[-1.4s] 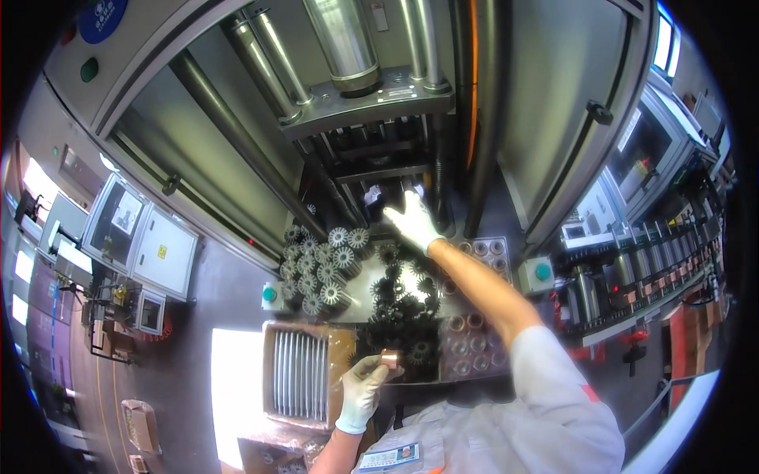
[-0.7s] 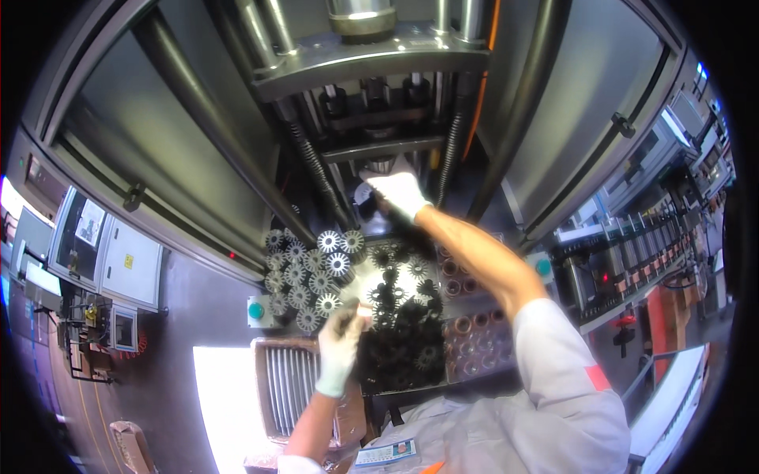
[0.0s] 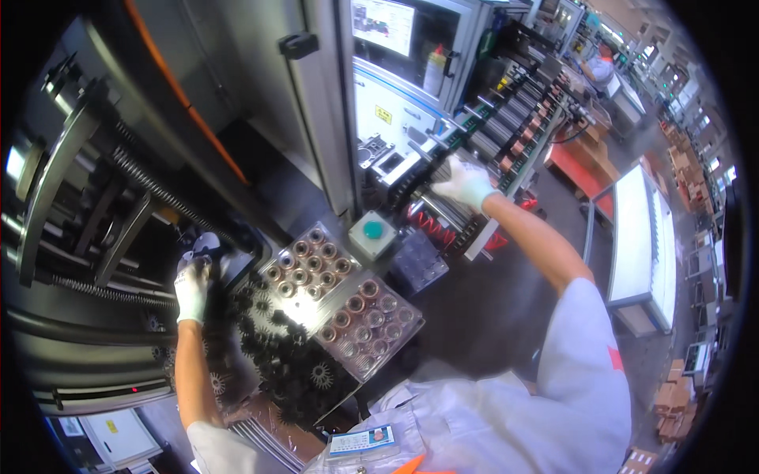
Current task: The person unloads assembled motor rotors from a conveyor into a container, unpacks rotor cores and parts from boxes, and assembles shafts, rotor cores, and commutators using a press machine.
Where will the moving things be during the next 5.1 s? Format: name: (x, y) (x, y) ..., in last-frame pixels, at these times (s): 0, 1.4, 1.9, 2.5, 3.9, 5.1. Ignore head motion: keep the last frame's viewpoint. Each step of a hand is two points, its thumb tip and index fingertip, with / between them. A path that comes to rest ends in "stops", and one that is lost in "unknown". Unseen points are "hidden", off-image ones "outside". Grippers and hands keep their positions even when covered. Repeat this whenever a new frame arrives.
assembled rotor with shaft and commutator: (454, 175) (397, 241) stops
slotted steel rotor core: hidden hidden (225, 381) (224, 381) (148, 251) (176, 269)
left hand: (204, 265)/(200, 262) (205, 299)/(193, 279) (201, 411)/(185, 397) (236, 391)/(221, 381) (162, 248)/(149, 238) (193, 262)/(174, 251)
right hand: (434, 189)/(450, 168) (301, 339)/(285, 324) (295, 321)/(289, 322) (275, 302)/(261, 295) (309, 307)/(299, 299) (299, 424)/(295, 422)

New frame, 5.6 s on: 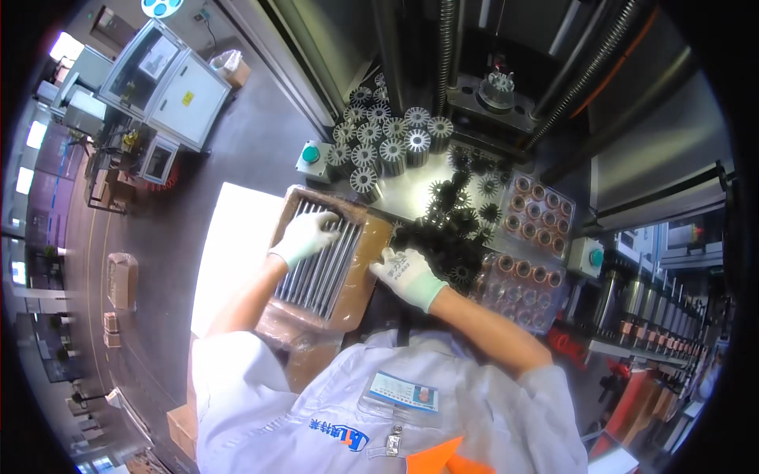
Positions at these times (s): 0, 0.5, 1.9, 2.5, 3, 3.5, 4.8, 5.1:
steel shaft: hidden (338, 231) outside hidden hidden hidden hidden hidden
red air blow gun with coiled hose: hidden hidden hidden (621, 367) (636, 400) (629, 419) (690, 390) (668, 416)
left hand: (339, 230)/(337, 215) (348, 237)/(342, 226) (525, 5)/(522, 14) (597, 264)/(605, 254) (572, 294)/(575, 284) (638, 335)/(639, 329) (562, 403)/(557, 396) (575, 403)/(570, 399)
right hand: (385, 274)/(384, 268) (485, 161)/(482, 142) (568, 328)/(572, 316) (605, 385)/(622, 386) (640, 397)/(643, 391) (629, 414)/(627, 413) (687, 391)/(684, 391) (663, 413)/(661, 414)

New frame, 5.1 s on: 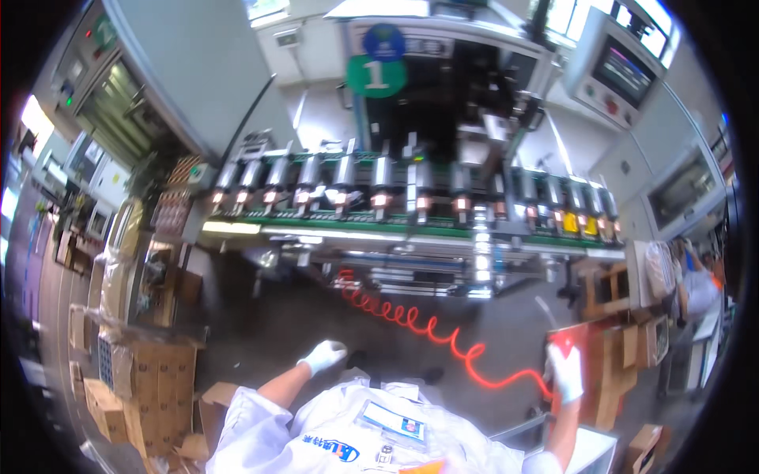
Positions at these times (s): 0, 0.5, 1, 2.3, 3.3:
red air blow gun with coiled hose: (563, 345) (281, 262) (274, 262) (286, 259) (286, 259)
rotor with green slot insulation: hidden hidden hidden (530, 202) (592, 199)
rotor with green slot insulation: hidden hidden hidden (600, 213) (607, 197)
left hand: (343, 353)/(342, 350) (271, 367)/(274, 367) (303, 385)/(305, 383) (542, 193)/(534, 197) (604, 201)/(592, 193)
right hand: (549, 345)/(548, 348) (269, 269)/(280, 257) (293, 297)/(290, 277) (597, 200)/(591, 203) (607, 193)/(595, 191)

